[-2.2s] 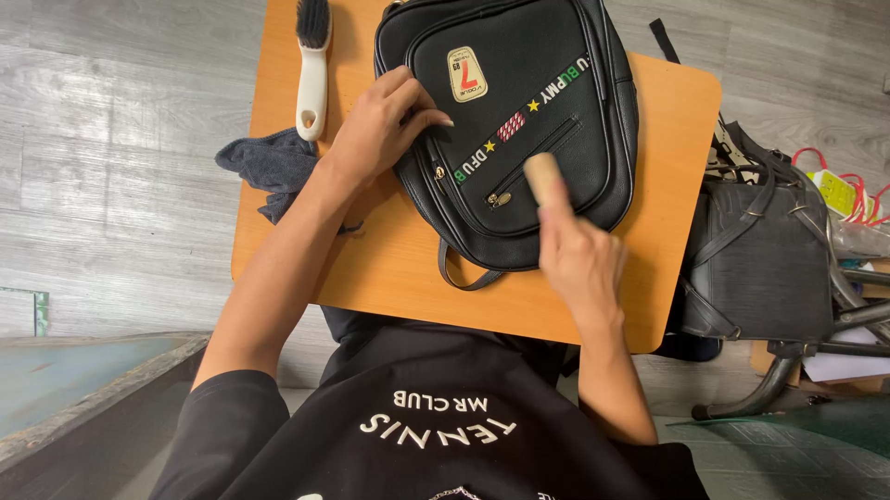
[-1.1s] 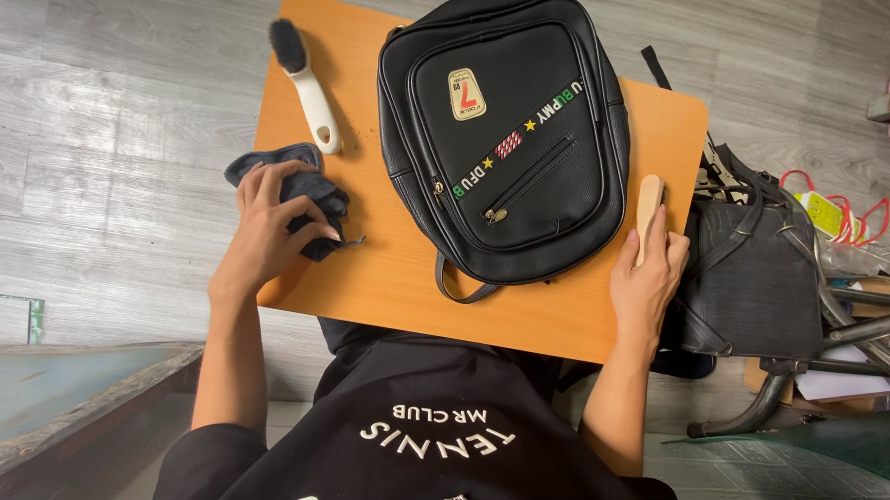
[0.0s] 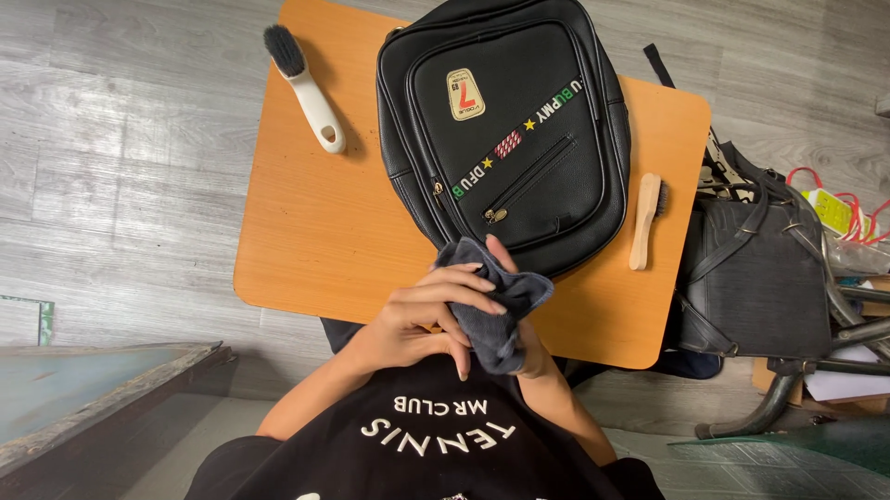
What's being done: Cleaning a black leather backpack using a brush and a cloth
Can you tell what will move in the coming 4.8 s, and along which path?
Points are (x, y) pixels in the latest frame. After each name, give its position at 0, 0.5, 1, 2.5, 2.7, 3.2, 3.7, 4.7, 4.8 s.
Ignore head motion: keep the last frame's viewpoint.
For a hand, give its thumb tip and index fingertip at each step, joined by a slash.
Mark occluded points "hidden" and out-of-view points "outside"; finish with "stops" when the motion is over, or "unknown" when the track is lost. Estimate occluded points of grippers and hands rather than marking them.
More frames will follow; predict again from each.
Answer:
dark blue-grey cloth: (489, 303) (641, 208) (504, 181) (480, 198) (524, 154) (503, 227) (519, 235) (524, 210) (557, 180)
left hand: (477, 367)/(470, 347) (445, 169)/(428, 157) (445, 158)/(428, 150) stops
right hand: (453, 318)/(452, 265) (624, 192)/(639, 198) (492, 204)/(486, 191) (497, 222)/(468, 206) (535, 181)/(518, 169) (535, 241)/(497, 233) (551, 247)/(516, 239) (550, 220)/(517, 211) (576, 202)/(546, 184)

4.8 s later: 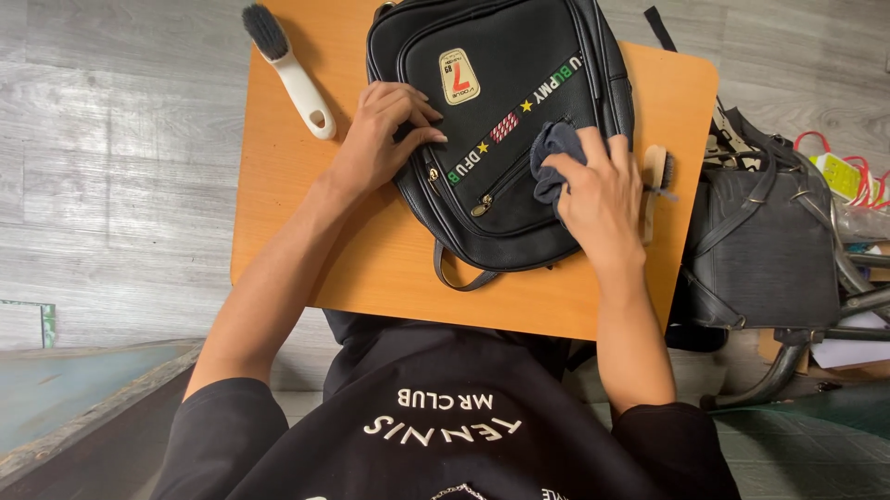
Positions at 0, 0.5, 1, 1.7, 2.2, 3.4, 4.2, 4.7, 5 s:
dark blue-grey cloth: (558, 157) (525, 180) (515, 184) (587, 100) (580, 74) (569, 115) (495, 156) (504, 155) (544, 130)
right hand: (578, 179)/(546, 162) (538, 192)/(504, 186) (537, 202)/(502, 192) (589, 119)/(578, 98) (587, 102)/(574, 78) (582, 147)/(541, 129) (496, 199)/(470, 199) (483, 207)/(469, 206) (507, 173)/(481, 160)

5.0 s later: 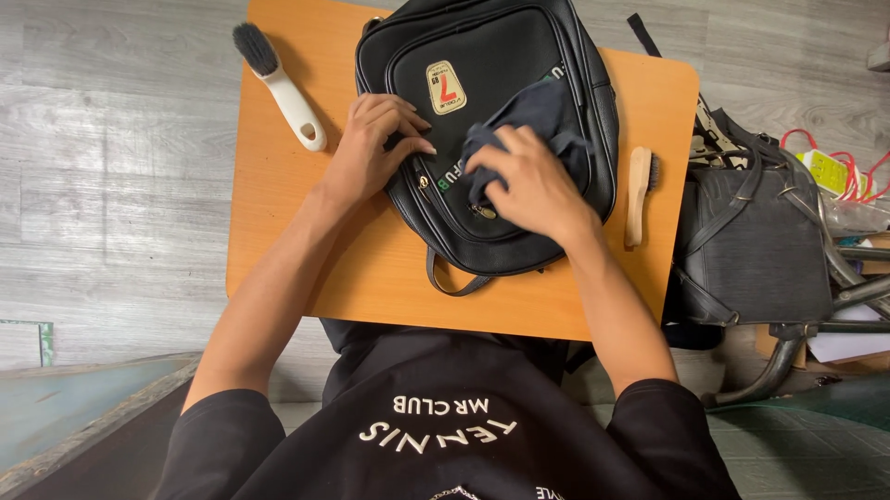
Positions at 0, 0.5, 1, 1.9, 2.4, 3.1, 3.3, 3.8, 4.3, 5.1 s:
dark blue-grey cloth: (528, 136) (579, 125) (514, 187) (509, 196) (506, 205) (534, 190) (510, 198) (504, 162) (494, 168) (338, 281)
left hand: (435, 146)/(417, 142) (434, 145)/(418, 139) (437, 144)/(416, 141) (437, 144)/(418, 140) (437, 143)/(416, 141) (436, 144)/(417, 140) (438, 144)/(417, 142) (438, 144)/(417, 142) (436, 143)/(415, 141) (386, 115)/(379, 120)
right hand: (494, 179)/(469, 168) (558, 164)/(543, 152) (510, 212)/(486, 212) (502, 227)/(480, 232) (485, 236)/(467, 227) (501, 217)/(502, 214) (460, 229)/(453, 217) (492, 186)/(474, 178) (467, 208)/(449, 198) (369, 289)/(343, 279)

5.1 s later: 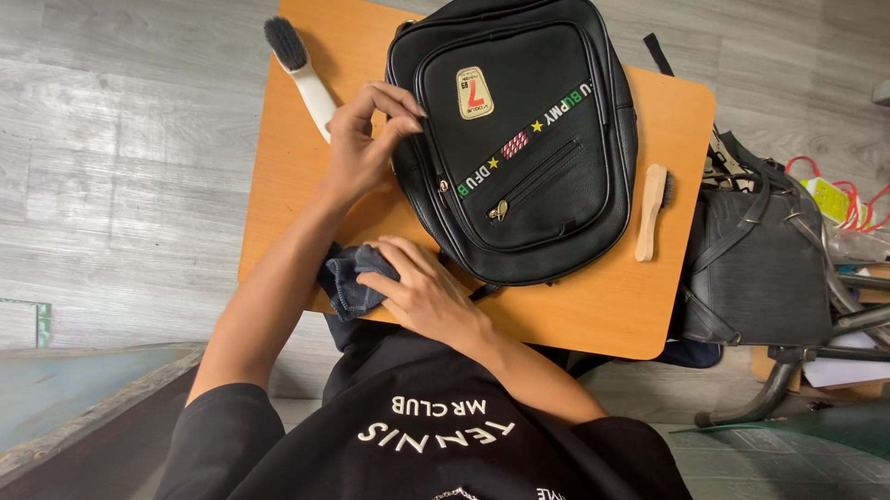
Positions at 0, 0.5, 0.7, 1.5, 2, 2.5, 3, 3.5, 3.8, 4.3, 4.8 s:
small wooden brush: (652, 211) (657, 204) (656, 209) (608, 193) (613, 157) (524, 123) (532, 103) (507, 115) (541, 87) (461, 142) (500, 112)
dark blue-grey cloth: (356, 278) (379, 280) stops
black leather backpack: (512, 140) (512, 140) (512, 140) (522, 145) (529, 157) stops
left hand: (420, 117)/(412, 122) (447, 141)/(430, 135) (445, 127)/(426, 124) (442, 71)/(420, 84) (442, 92)/(427, 98) (455, 137)/(439, 132) (428, 97)/(431, 96) (422, 85)/(424, 65) (424, 89)/(423, 75) (433, 91)/(433, 81) (434, 91)/(433, 85)
right hand: (387, 288)/(363, 276) (650, 215)/(680, 188) (638, 230)/(664, 207) (603, 221)/(627, 189) (619, 180)/(642, 140) (527, 137)/(515, 88) (528, 125)/(537, 71) (509, 139)/(509, 89) (535, 110)/(555, 58) (466, 155)/(466, 103) (499, 129)/(510, 84)

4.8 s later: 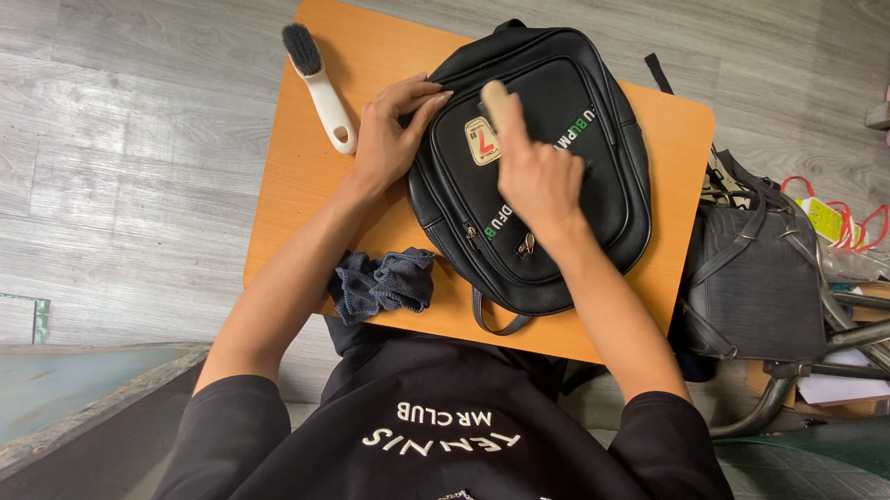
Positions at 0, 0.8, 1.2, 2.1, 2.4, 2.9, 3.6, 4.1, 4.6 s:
small wooden brush: (506, 122) (495, 120) (477, 127) (533, 111) (484, 137) (474, 181) (479, 173) (489, 175) (514, 176)
right hand: (504, 139)/(516, 96) (502, 147)/(504, 93) (493, 149)/(486, 102) (524, 133)/(537, 86) (489, 155)/(487, 111) (475, 197)/(464, 155) (484, 190)/(473, 142) (492, 191)/(490, 147) (515, 192)/(512, 153)

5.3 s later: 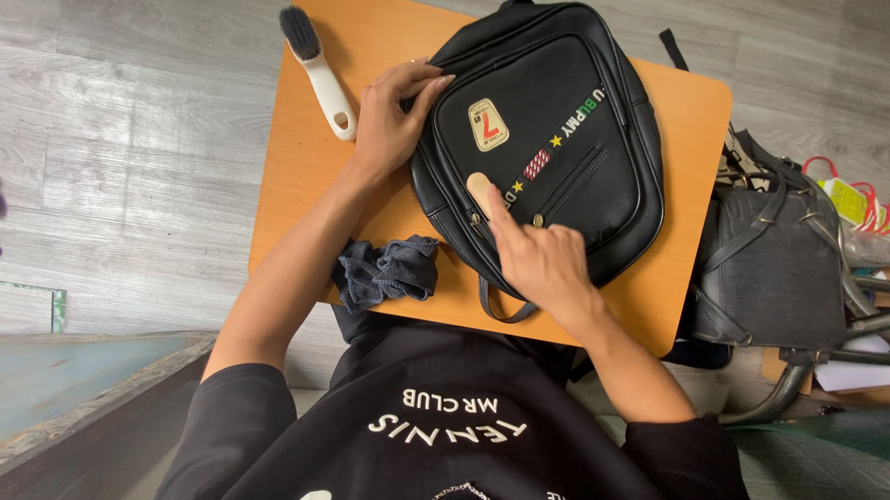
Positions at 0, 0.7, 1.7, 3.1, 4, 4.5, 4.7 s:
small wooden brush: (496, 211) (525, 172) (586, 111) (570, 97) (537, 97) (564, 88) (566, 92)
right hand: (494, 229)/(490, 189) (535, 186)/(525, 144) (581, 127)/(588, 86) (562, 114)/(576, 68) (545, 115)/(534, 64) (559, 112)/(574, 59) (566, 116)/(576, 63)

